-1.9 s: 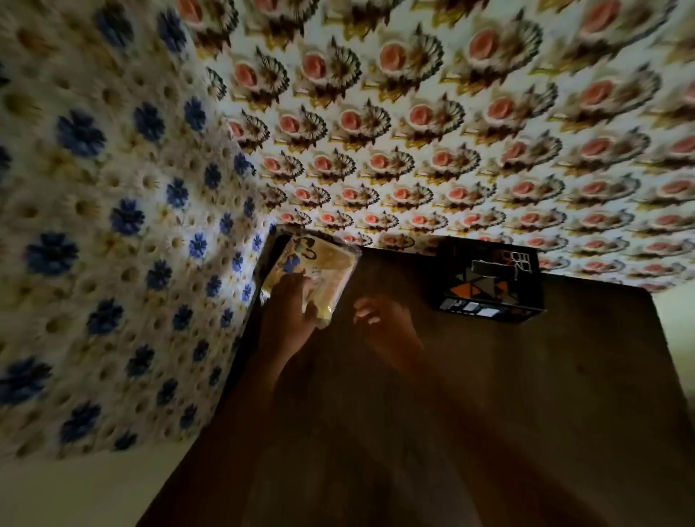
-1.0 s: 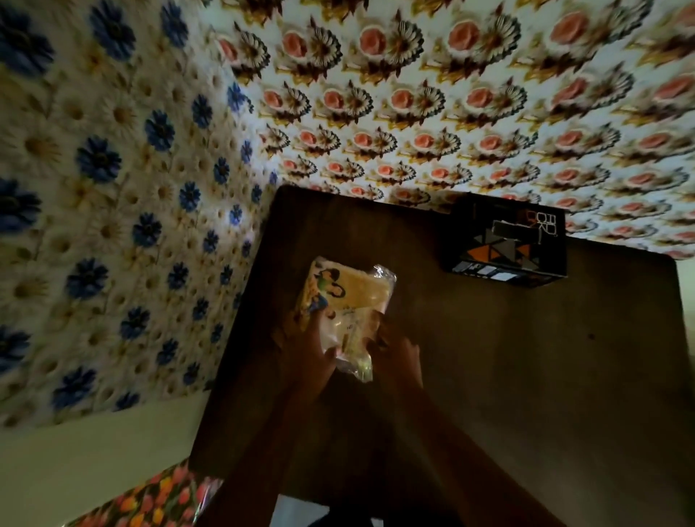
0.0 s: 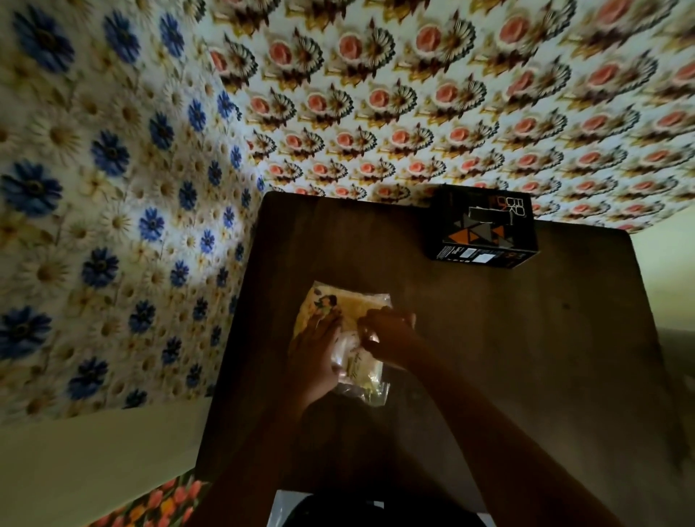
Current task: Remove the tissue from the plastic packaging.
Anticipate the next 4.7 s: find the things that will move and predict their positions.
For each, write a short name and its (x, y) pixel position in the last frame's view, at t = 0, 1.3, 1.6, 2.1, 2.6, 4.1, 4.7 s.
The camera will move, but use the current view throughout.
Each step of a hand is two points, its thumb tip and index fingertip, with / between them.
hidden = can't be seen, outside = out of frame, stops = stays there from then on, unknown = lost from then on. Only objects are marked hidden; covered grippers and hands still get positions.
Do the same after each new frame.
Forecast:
clear and yellow plastic packaging: (343, 339) (359, 346) (359, 345) (355, 342) (353, 340) (297, 341) (317, 345)
stack of white tissues with orange border: (342, 339) (349, 340) (350, 340) (347, 340) (344, 338) (385, 350) (472, 375)
left hand: (348, 367)/(340, 309) (349, 371)/(340, 311) (349, 372)/(341, 311) (327, 336)/(301, 308) (322, 335)/(298, 316) (316, 357)/(311, 323) (344, 345)/(338, 330)
right hand: (366, 341)/(361, 335) (425, 332)/(422, 334) (399, 341)/(395, 340) (377, 337)/(385, 327) (350, 345)/(359, 332) (396, 354)/(400, 338) (487, 384)/(485, 366)

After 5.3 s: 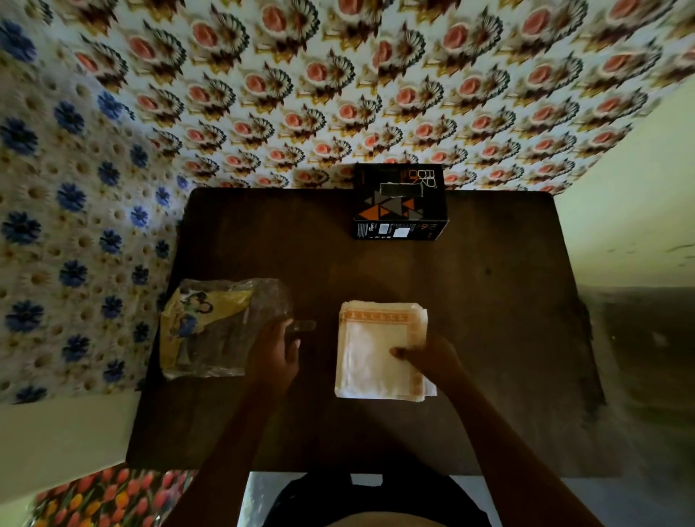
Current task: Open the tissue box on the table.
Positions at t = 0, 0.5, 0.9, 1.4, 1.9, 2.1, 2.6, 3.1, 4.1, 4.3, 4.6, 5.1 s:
black patterned tissue box: (399, 201) (399, 201) (405, 197) (398, 218) (402, 218) (403, 217) (403, 216) (422, 197) (387, 185) (388, 185) (391, 180) (394, 197)
left hand: (297, 343)/(290, 322) (371, 258)/(357, 240) (381, 198)/(368, 177) (373, 230)/(360, 207) (374, 232)/(360, 209) (375, 233)/(360, 208) (367, 229)/(355, 210) (369, 189)/(361, 182) (353, 210)/(336, 195) (371, 230)/(337, 188) (362, 226)/(340, 190) (352, 243)/(337, 210)
right hand: (390, 350)/(409, 338) (440, 263)/(441, 270) (453, 201)/(443, 204) (442, 229)/(437, 229) (449, 229)/(442, 228) (472, 232)/(469, 210) (466, 243)/(476, 209) (431, 255)/(482, 213) (404, 248)/(435, 177) (402, 242)/(434, 178) (405, 231)/(425, 193) (399, 253)/(424, 221)

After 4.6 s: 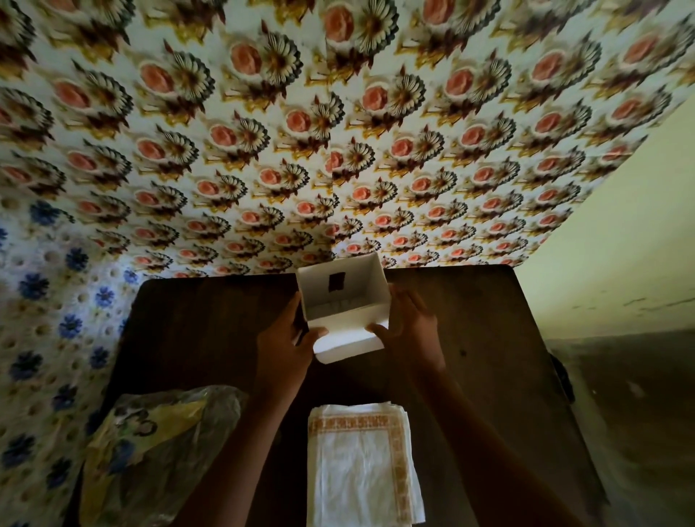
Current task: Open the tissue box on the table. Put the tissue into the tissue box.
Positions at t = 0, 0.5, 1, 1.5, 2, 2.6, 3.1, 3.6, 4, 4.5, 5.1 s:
stack of white tissues with orange border: (363, 465) (363, 465) (363, 465) (362, 467) (375, 480) (399, 506) (382, 411) (352, 313) (350, 271) (334, 275) (339, 280)
black patterned tissue box: (344, 299) (345, 323) (350, 339) stops
left hand: (323, 328)/(298, 290) (313, 347)/(296, 311) (286, 408)/(269, 381) (348, 462)/(318, 465) (366, 490)/(343, 463) (385, 520)/(363, 448) (352, 410)/(325, 367) (320, 360)/(302, 300) (326, 313)/(305, 273) (315, 322)/(303, 285) (320, 322)/(310, 285)
right hand: (369, 328)/(386, 286) (364, 355)/(388, 317) (410, 389)/(425, 366) (383, 456)/(398, 441) (392, 462)/(400, 444) (431, 506)/(414, 450) (400, 451)/(404, 388) (377, 354)/(397, 304) (362, 307)/(392, 261) (352, 316)/(367, 276) (359, 322)/(365, 279)

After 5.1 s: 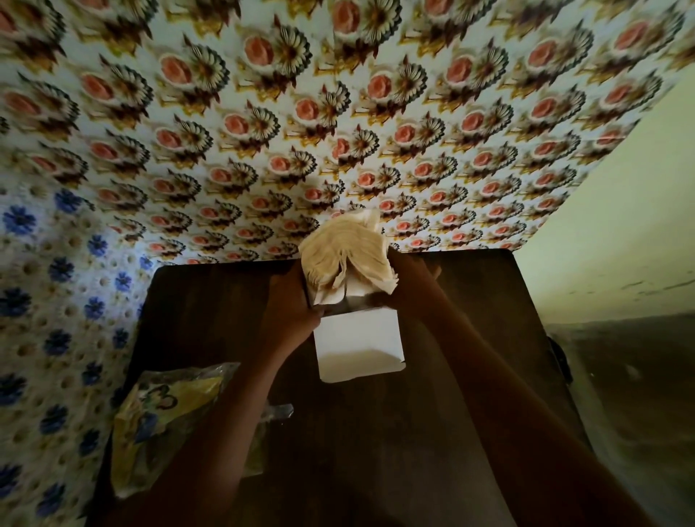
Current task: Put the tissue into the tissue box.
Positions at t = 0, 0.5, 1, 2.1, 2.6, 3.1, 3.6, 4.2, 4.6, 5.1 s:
stack of white tissues with orange border: (346, 261) (351, 276) (351, 285) (356, 293) (351, 297) (348, 301) (352, 298) (355, 297) (361, 294) (369, 292)
left hand: (328, 301)/(318, 266) (333, 306)/(321, 267) (318, 307)/(321, 285) (340, 287)/(333, 284) (331, 293)/(336, 288) (329, 301)/(330, 300) (331, 297)/(329, 295) (339, 287)/(335, 288) (336, 280)/(339, 280) (338, 272)/(330, 270)
right hand: (366, 300)/(370, 260) (364, 305)/(372, 257) (359, 291)/(352, 255) (377, 296)/(368, 274) (358, 288)/(351, 280) (360, 297)/(351, 291) (361, 284)/(352, 278) (364, 278)/(361, 276) (376, 290)/(377, 290) (387, 282)/(385, 280)

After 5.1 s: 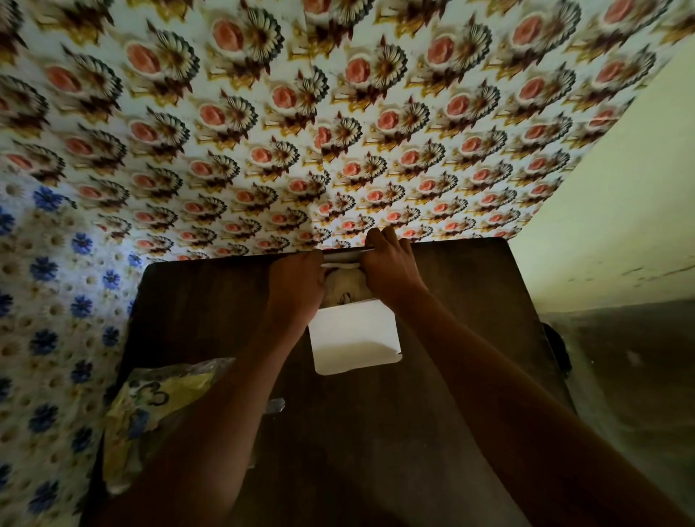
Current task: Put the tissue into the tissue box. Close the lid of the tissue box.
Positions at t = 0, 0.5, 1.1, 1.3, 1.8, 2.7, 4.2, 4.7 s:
stack of white tissues with orange border: (344, 285) (361, 288) (361, 288) (361, 288) (361, 288) hidden (380, 297) (333, 280)
black patterned tissue box: (351, 302) (348, 302) (354, 299) (355, 299) (351, 302) (353, 289) (378, 313) (331, 287)
left hand: (325, 265)/(317, 263) (310, 273)/(281, 264) (325, 290)/(321, 268) (326, 290)/(322, 266) (309, 338)/(315, 291) (326, 274)/(316, 248) (374, 346)/(354, 293) (312, 282)/(310, 278)
right hand: (376, 274)/(373, 272) (366, 269)/(364, 263) (398, 262)/(412, 238) (397, 267)/(405, 244) (400, 303)/(373, 270) (382, 290)/(376, 247) (425, 295)/(418, 291) (361, 279)/(363, 265)

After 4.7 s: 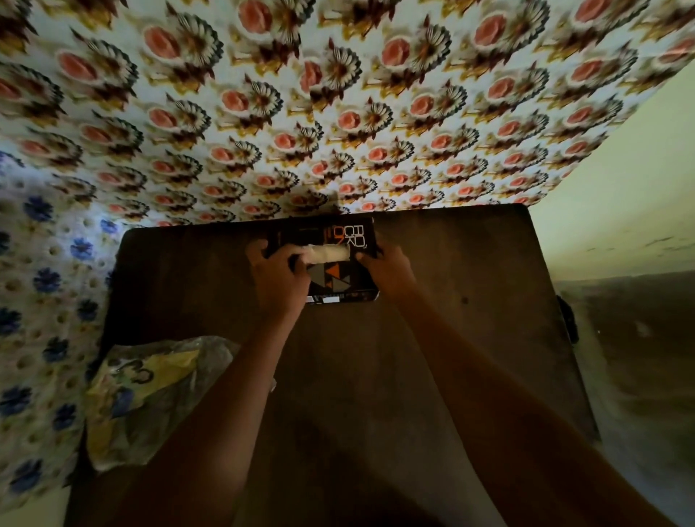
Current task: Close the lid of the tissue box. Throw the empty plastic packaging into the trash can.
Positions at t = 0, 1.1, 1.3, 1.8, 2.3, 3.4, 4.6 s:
clear and yellow plastic packaging: (163, 400) (163, 400) (163, 400) (171, 394) (200, 383) (235, 375) (257, 386)
stack of white tissues with orange border: (327, 254) (319, 224) stops
black patterned tissue box: (326, 261) (318, 234) stops
left hand: (304, 256)/(302, 251) (294, 235)/(268, 216) (283, 274)/(261, 258) (190, 411)/(166, 400) (163, 427)/(120, 397) (239, 411)/(222, 390) (242, 406)/(239, 378)
right hand: (359, 253)/(362, 236) (361, 238)/(375, 218) (372, 265)/(378, 259) (267, 364)/(273, 342) (211, 370)/(208, 357) (253, 393)/(251, 386) (256, 396)/(268, 349)

